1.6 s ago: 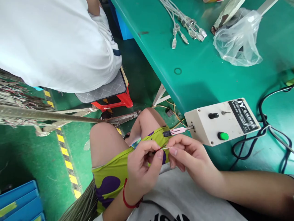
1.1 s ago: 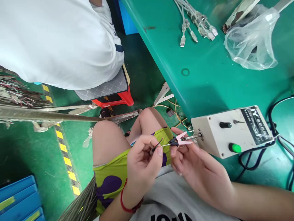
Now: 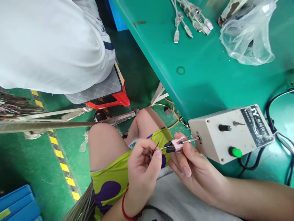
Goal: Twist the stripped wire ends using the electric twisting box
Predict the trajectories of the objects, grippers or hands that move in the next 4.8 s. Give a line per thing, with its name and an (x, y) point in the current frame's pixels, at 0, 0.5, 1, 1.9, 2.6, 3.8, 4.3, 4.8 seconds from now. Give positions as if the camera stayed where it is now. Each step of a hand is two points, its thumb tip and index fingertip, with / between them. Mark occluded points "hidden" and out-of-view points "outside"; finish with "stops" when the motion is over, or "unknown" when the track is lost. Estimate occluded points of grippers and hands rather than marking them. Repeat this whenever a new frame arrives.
thin cable with stripped coloured wire ends: (155, 150) (155, 149) (155, 149) (150, 156) (151, 149) (166, 173) (173, 173) (165, 178)
left hand: (158, 147)/(157, 153) (157, 147)/(156, 153) (156, 148)/(155, 155) (152, 155)/(152, 158) (155, 148)/(154, 154) (166, 179)/(175, 189) (169, 178)/(180, 189) (162, 177)/(168, 185)
right hand: (183, 138)/(175, 140) (172, 170)/(183, 179) unknown

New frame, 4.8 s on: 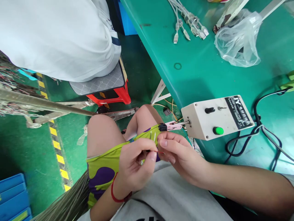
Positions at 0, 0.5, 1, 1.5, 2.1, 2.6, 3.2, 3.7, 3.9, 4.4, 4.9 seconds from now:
thin cable with stripped coloured wire ends: (155, 147) (153, 144) (152, 142) (149, 137) (146, 134) (149, 132) (152, 132) (150, 133) (149, 133) (139, 134) (143, 136)
left hand: (154, 149)/(157, 155) (151, 146)/(156, 148) (152, 143)/(155, 145) (148, 138)/(150, 142) (148, 134)/(148, 136) (148, 132)/(151, 132) (152, 130)/(155, 132) (150, 132)/(154, 133) (151, 133)/(153, 134) (142, 133)/(143, 135) (145, 134)/(147, 136)
right hand: (157, 137)/(163, 150) (153, 142)/(158, 145) (154, 140)/(156, 144) (157, 135)/(158, 140) (174, 121)/(162, 119) (175, 117)/(161, 121) (176, 116)/(162, 120) unknown

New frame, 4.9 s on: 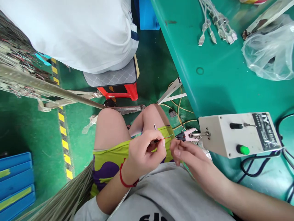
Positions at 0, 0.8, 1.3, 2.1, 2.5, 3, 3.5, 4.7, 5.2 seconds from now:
thin cable with stripped coloured wire ends: (158, 141) (161, 136) (164, 135) (163, 136) (155, 139) (174, 162) (177, 162) (175, 156) (176, 157)
left hand: (160, 139)/(163, 142) (164, 136)/(165, 140) (168, 135)/(169, 139) (167, 137)/(167, 140) (160, 138)/(158, 143) (176, 163)/(179, 162) (179, 162)/(181, 165) (176, 157)/(176, 159) (180, 158)/(179, 160)
right hand: (172, 149)/(177, 160) (199, 127)/(184, 124) (198, 127)/(185, 127) outside (279, 181)/(261, 200) (183, 162)/(185, 164) (183, 157)/(185, 161) (179, 157)/(182, 160) (177, 161)/(184, 164)

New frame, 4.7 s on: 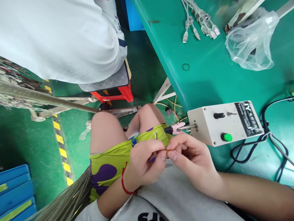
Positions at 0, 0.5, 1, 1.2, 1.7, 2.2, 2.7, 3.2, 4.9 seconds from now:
thin cable with stripped coloured wire ends: (163, 150) (165, 151) (162, 151) (161, 151) (149, 137) (151, 133) (151, 132) (154, 132) (146, 133)
left hand: (164, 151)/(166, 153) (168, 152)/(168, 154) (165, 152)/(167, 153) (164, 152)/(165, 152) (152, 137)/(154, 137) (154, 133)/(156, 135) (155, 132)/(156, 135) (158, 132)/(160, 134) (149, 134)/(152, 136)
right hand: (165, 150)/(169, 153) (165, 155)/(170, 156) (166, 152)/(171, 153) (169, 150)/(173, 154) (165, 159)/(183, 190) (178, 132)/(170, 119) (184, 121)/(170, 121) (184, 121)/(173, 125) (182, 209)/(219, 208)

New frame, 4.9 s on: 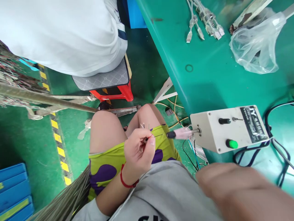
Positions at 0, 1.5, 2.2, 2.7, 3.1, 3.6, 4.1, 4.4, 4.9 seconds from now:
thin cable with stripped coloured wire ends: (147, 138) (155, 137) (157, 138) (157, 139) (154, 141) (162, 162) (164, 163) (167, 160) (167, 160)
left hand: (151, 138)/(154, 140) (160, 137)/(161, 140) (162, 138)/(163, 141) (161, 140)/(162, 142) (158, 141)/(159, 145) (164, 163)/(168, 162) (167, 161)/(169, 165) (169, 160)/(171, 164) (168, 171)/(173, 171)
right hand: outside (183, 125)/(171, 120) (178, 158)/(189, 166) unknown

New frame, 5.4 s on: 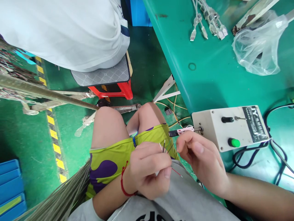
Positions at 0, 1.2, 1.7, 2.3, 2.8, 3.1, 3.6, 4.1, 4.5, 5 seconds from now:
thin cable with stripped coloured wire ends: (167, 155) (158, 135) (159, 136) (158, 138) (150, 139) (154, 140) (155, 137) (156, 135) (161, 135) (161, 136)
left hand: (166, 166)/(173, 170) (162, 132)/(163, 136) (164, 134)/(164, 138) (163, 136)/(164, 139) (155, 137)/(158, 138) (159, 138)/(160, 139) (160, 134)/(160, 136) (160, 134)/(160, 133) (165, 134)/(166, 134) (167, 135)/(167, 135)
right hand: (189, 139)/(181, 155) (191, 122)/(174, 126) (185, 125)/(168, 127) unknown

